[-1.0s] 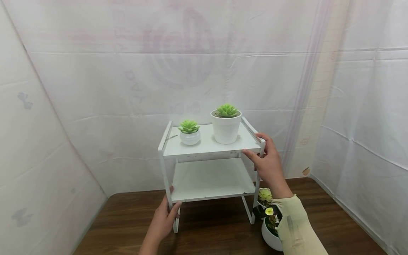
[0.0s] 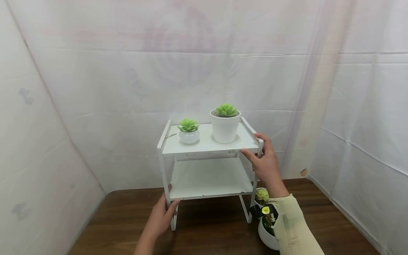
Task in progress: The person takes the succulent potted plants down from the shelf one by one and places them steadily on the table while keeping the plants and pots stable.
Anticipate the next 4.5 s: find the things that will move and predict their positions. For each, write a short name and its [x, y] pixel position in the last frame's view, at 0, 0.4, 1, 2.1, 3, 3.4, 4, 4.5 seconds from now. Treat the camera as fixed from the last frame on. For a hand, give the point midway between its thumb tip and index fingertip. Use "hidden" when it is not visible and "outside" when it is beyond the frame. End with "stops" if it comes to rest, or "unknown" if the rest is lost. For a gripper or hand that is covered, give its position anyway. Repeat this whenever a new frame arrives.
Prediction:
left hand: [170, 192] [169, 191] [165, 182] [156, 165] [153, 147] [157, 141] [164, 136] [174, 134]

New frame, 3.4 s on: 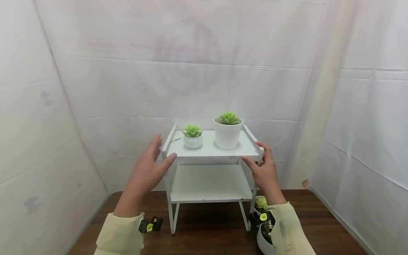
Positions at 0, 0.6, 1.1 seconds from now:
left hand: [162, 144] [169, 139] [179, 138]

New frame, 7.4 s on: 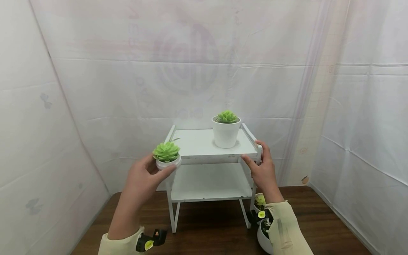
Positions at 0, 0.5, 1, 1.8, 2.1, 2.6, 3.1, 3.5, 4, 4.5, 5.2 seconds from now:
small green succulent in a round white pot: [167, 155] [163, 161] [158, 165] [152, 174] [151, 178] [151, 184] [152, 190] [152, 193] [153, 198] [155, 203] [156, 210]
left hand: [166, 158] [161, 163] [156, 167] [149, 175] [147, 178] [145, 182] [147, 190] [148, 194] [148, 199] [150, 206] [151, 213]

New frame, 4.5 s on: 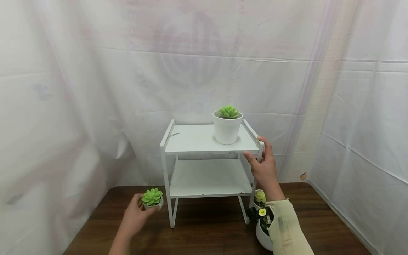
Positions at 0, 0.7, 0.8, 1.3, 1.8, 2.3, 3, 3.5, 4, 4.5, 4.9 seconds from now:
small green succulent in a round white pot: [153, 200] [154, 206] [154, 207] [156, 211] [159, 215] stops
left hand: [148, 202] [149, 209] [150, 210] [152, 216] [154, 218] [155, 220] [154, 220] [153, 218] [152, 214] [148, 209] [148, 202]

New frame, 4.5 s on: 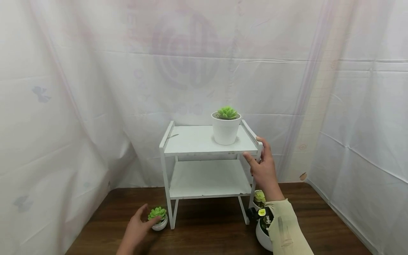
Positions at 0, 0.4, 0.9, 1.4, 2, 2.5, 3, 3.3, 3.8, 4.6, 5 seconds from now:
left hand: [148, 210] [148, 204] [148, 197] [149, 192] [149, 186] [149, 181] [151, 176] [153, 174] [159, 170] [167, 166] [170, 163]

